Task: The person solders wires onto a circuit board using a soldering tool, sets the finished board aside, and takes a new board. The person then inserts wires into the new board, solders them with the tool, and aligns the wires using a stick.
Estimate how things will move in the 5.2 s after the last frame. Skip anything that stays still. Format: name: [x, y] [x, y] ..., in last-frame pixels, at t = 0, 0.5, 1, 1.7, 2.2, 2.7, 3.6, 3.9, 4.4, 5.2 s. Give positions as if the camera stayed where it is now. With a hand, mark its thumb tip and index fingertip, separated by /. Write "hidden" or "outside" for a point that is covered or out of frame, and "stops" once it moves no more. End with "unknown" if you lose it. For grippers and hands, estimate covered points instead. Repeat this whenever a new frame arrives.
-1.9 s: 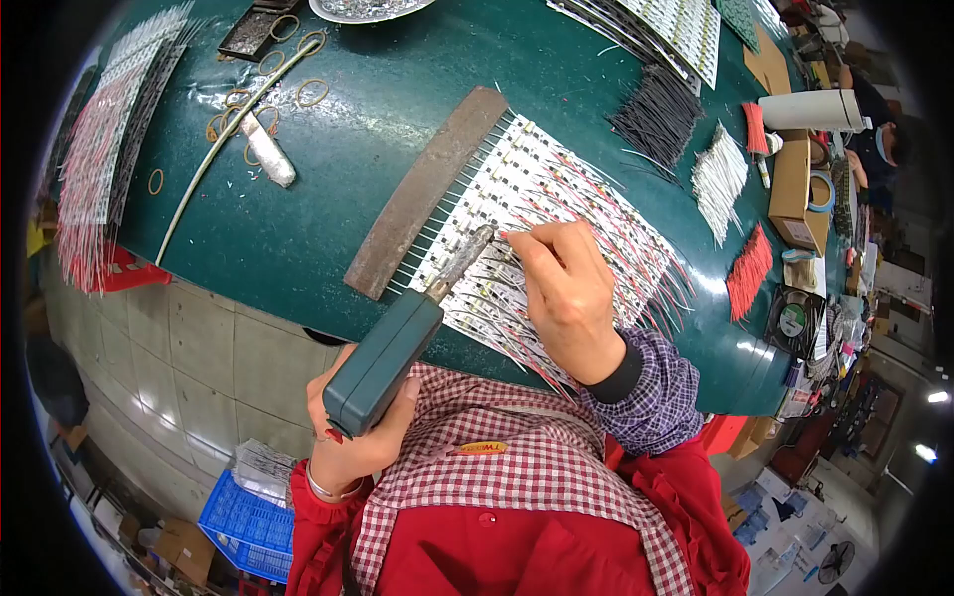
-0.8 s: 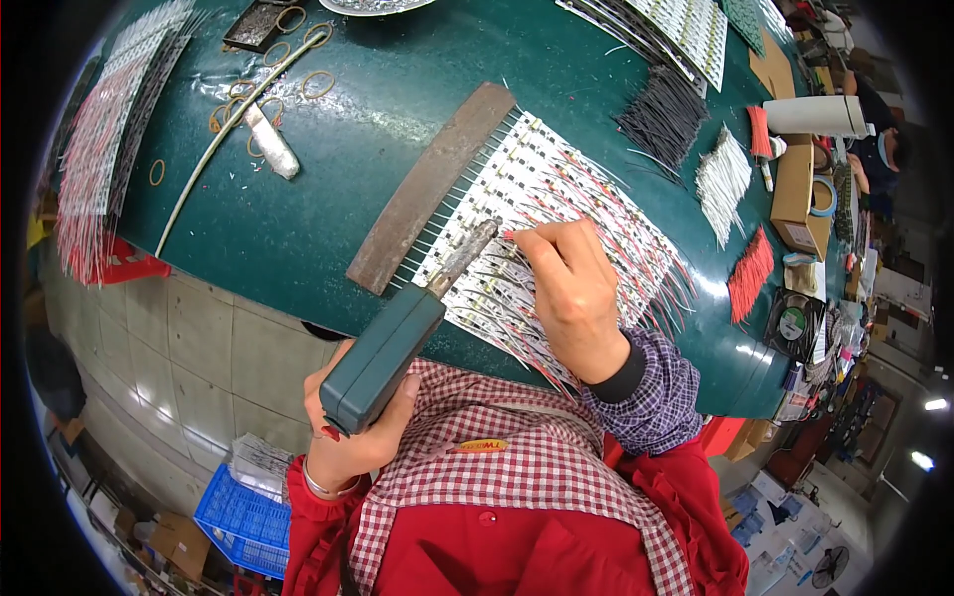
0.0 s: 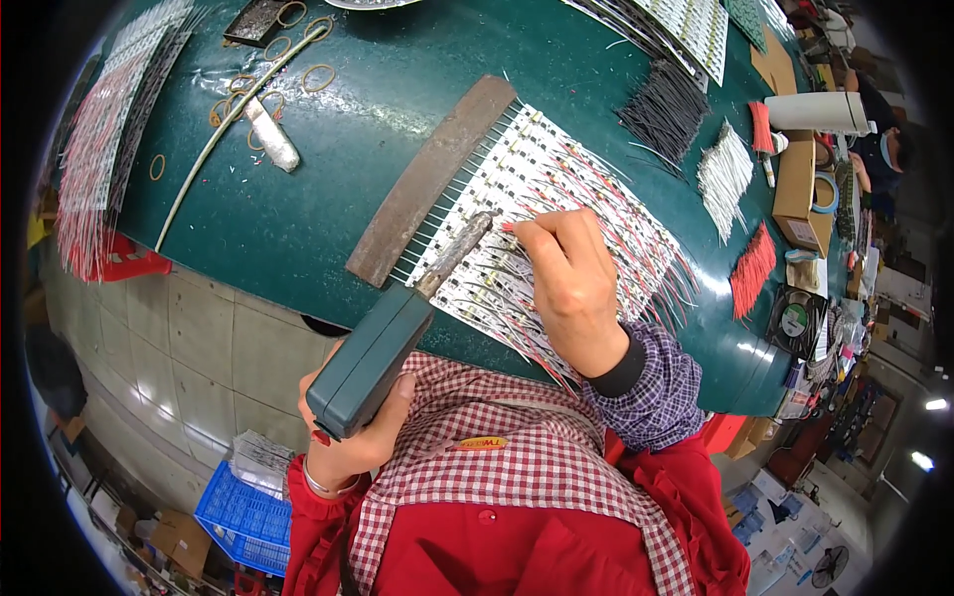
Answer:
teal soldering gun: [389, 337] [391, 346] [397, 346] [381, 363] [387, 365] [378, 372] [363, 388] [362, 395] [375, 396] [355, 402]
small bunch of red wires: [510, 228] [504, 242] [501, 241] [493, 260] [490, 258] [492, 260] [486, 274] [479, 286] [469, 291] [470, 290]
left hand: [404, 382]/[397, 354] [404, 391]/[396, 370] [406, 394]/[401, 374] [396, 406]/[389, 384] [397, 408]/[389, 392] [394, 412]/[386, 390] [387, 426]/[375, 409] [387, 428]/[374, 408] [388, 433]/[378, 416] [376, 439]/[362, 407]
right hand: [533, 255]/[522, 224] [526, 267]/[516, 242] [528, 269]/[511, 241] [517, 283]/[508, 260] [519, 283]/[503, 257] [519, 284]/[504, 258] [511, 297]/[493, 272] [504, 305]/[490, 287] [494, 306]/[481, 291] [492, 300]/[485, 290]

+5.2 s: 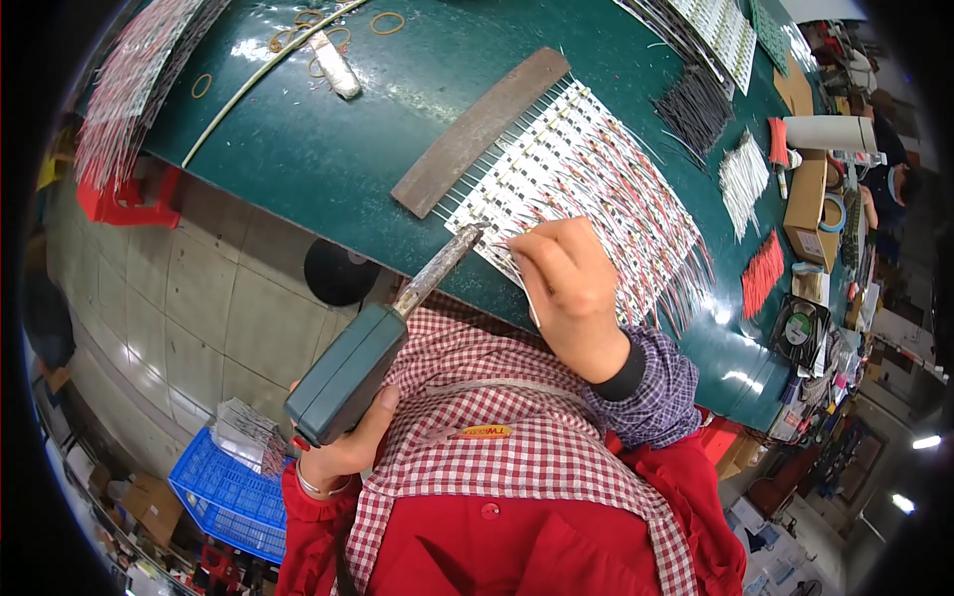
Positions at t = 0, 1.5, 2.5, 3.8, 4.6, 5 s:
teal soldering gun: [367, 352] [335, 341] [380, 115] [177, 433] [137, 384] [139, 210]
white circuit board with red wires: [581, 203] [581, 203] [585, 236] [170, 49] [149, 51] [155, 29]
left hand: [382, 395]/[374, 356] [373, 392]/[353, 343] [394, 114]/[426, 96] [188, 425]/[172, 397] [155, 381]/[144, 348] [164, 211]/[170, 175]
right hand: [525, 257]/[521, 243] [507, 263]/[516, 262] [629, 209]/[640, 198] [217, 14]/[234, 6] [186, 49]/[225, 24] [727, 74]/[758, 76]

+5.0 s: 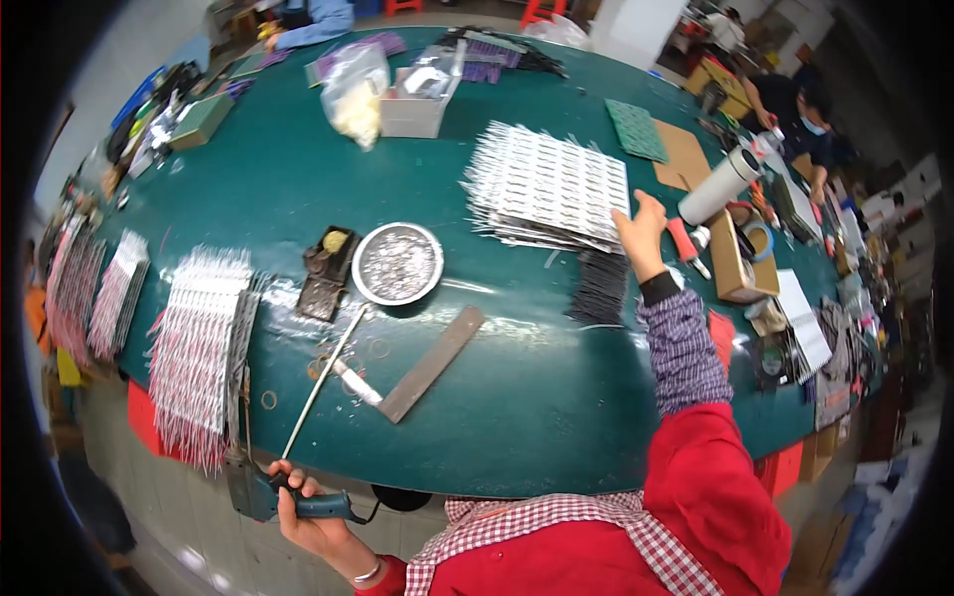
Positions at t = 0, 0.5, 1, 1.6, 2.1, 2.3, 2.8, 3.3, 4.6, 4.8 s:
teal soldering gun: [258, 489] [280, 441] [322, 438] [366, 409] [378, 407] [377, 407] [376, 407] [376, 406] [375, 420] [375, 418]
bundle of white wires: [660, 295] [660, 295] [660, 295] [660, 295] [660, 295] [660, 295] [660, 295] [653, 302] [653, 320] [651, 320]
left hand: [280, 489]/[270, 464] [306, 452]/[302, 422] [346, 446]/[347, 419] [385, 426]/[386, 402] [399, 422]/[402, 400] unknown
right hand: [613, 212]/[637, 190] [601, 215]/[615, 204] [590, 286]/[610, 232] [590, 330]/[600, 288] [589, 342]/[591, 334] [587, 331]/[590, 327] [608, 321]/[611, 314] [648, 348]/[663, 290] [670, 324]/[664, 312] [671, 325]/[665, 311]

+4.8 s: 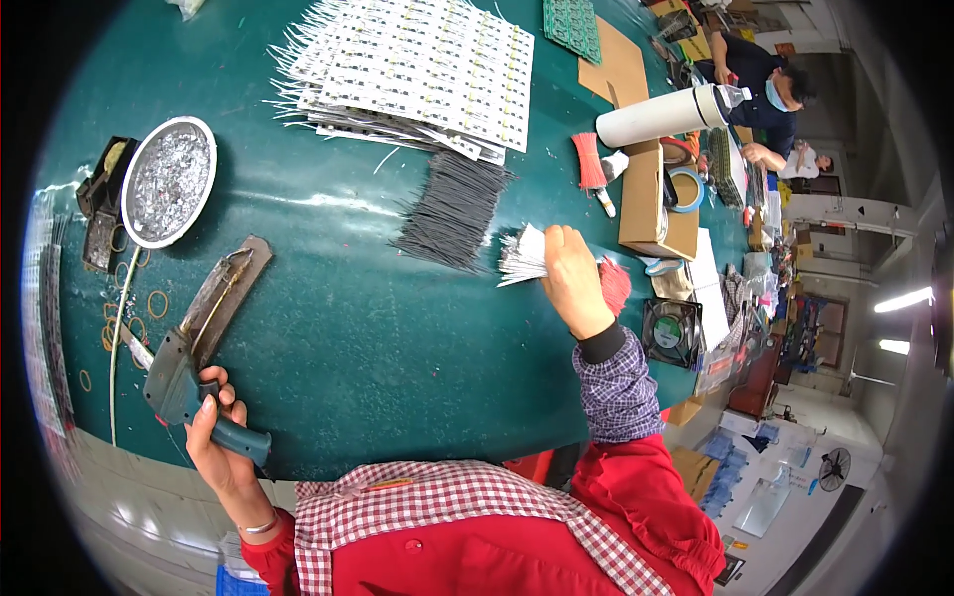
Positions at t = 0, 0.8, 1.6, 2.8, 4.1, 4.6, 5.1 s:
teal soldering gun: [182, 381] [175, 376] [178, 374] [181, 368] [187, 372] [142, 425] [165, 514]
white circuit board with white wires: [425, 64] [425, 64] [425, 64] [425, 64] [423, 57] [429, 234] [377, 366]
bundle of white wires: [531, 255] [586, 264] [549, 229] [553, 236] stops
left hand: [207, 399]/[205, 366] [198, 391]/[199, 361] [201, 391]/[202, 360] [202, 388]/[201, 355] [215, 391]/[210, 358] [160, 440]/[155, 403] [194, 525]/[172, 487]
right hand: [555, 264]/[552, 248] [549, 272]/[553, 259] [563, 240]/[562, 215] [528, 279]/[535, 270] [512, 115]/[520, 113] [519, 308]/[524, 295] [490, 362]/[492, 363]

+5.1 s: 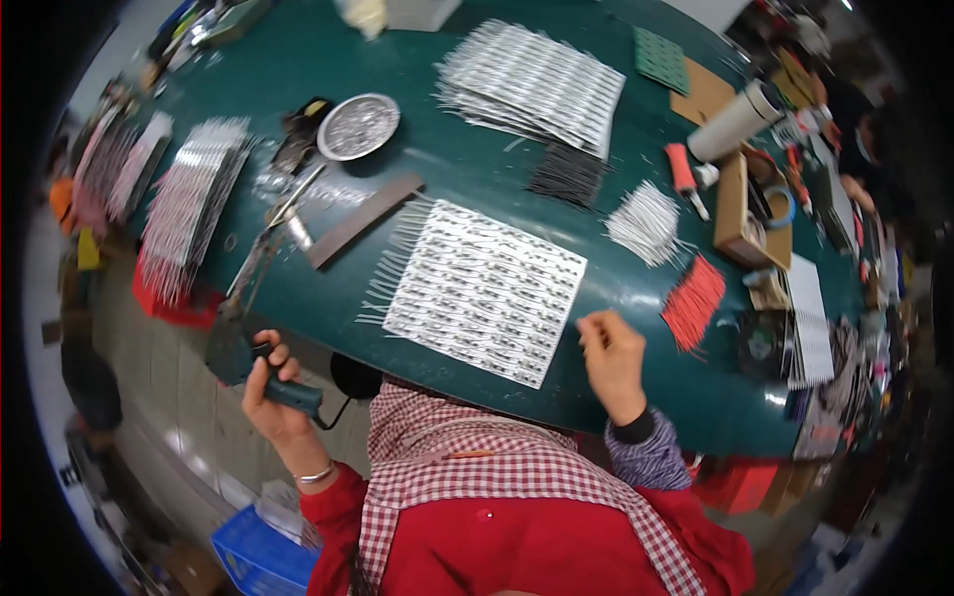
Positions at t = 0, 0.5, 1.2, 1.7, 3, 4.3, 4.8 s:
teal soldering gun: [238, 343] [268, 432] [267, 410] [293, 356] [367, 273] [417, 256] [401, 292]
flat brown metal bar: [364, 221] [372, 220] [409, 269] [404, 253] stops
small bunch of black wires: hidden hidden hidden hidden [565, 178] [561, 196] [571, 236]
left hand: [258, 363]/[261, 332] [290, 442]/[283, 414] [289, 424]/[287, 395] [315, 383]/[318, 350] [402, 312]/[369, 265] [437, 310]/[420, 275] [424, 315]/[414, 287]
right hand: [581, 323]/[584, 327] [374, 225]/[361, 221] [422, 286]/[403, 277] [558, 352]/[565, 323] [562, 182]/[567, 179] [570, 221]/[574, 220] [589, 239]/[577, 235]

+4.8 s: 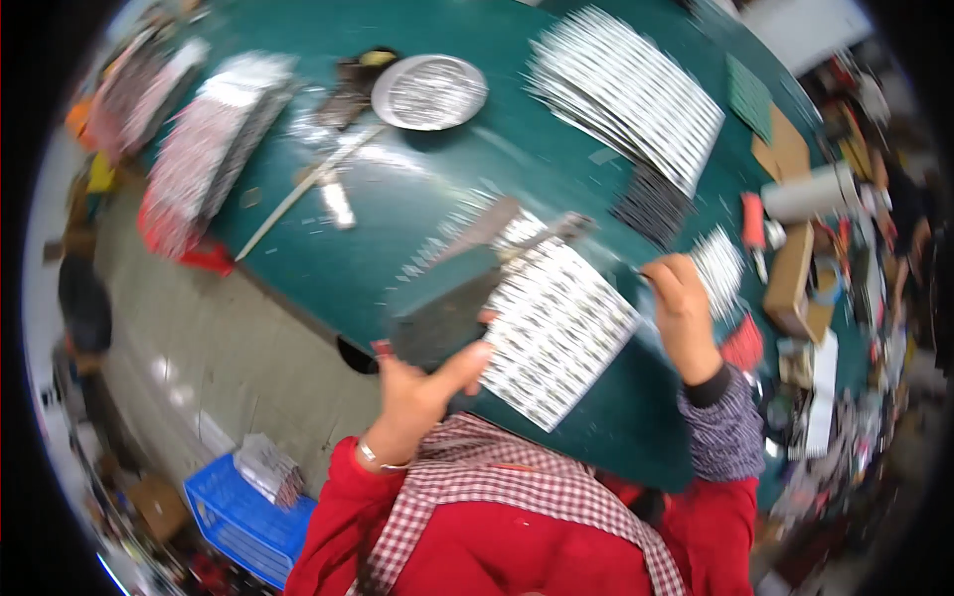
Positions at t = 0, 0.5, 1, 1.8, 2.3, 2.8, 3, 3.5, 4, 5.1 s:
teal soldering gun: [462, 310] [541, 355] [550, 361] [538, 367] [539, 372] [534, 378] [535, 377] [532, 381] [522, 383] [516, 393]
small bunch of black wires: [642, 273] [634, 327] [632, 330] [631, 328] [632, 329] [628, 336] [628, 336] [626, 338] [624, 336] [617, 346]
left hand: [485, 344]/[477, 305] [546, 395]/[540, 374] [551, 393]/[548, 373] [537, 400]/[539, 381] [535, 404]/[538, 383] [532, 409]/[535, 389] [533, 406]/[536, 386] [528, 412]/[529, 396] [521, 413]/[523, 397] [514, 423]/[517, 408]
right hand: [659, 281]/[648, 274] [642, 343]/[645, 327] [640, 349]/[643, 327] [640, 348]/[641, 327] [638, 350]/[642, 327] [632, 358]/[639, 335] [633, 356]/[639, 333] [631, 361]/[638, 336] [633, 360]/[635, 335] [621, 371]/[628, 346]

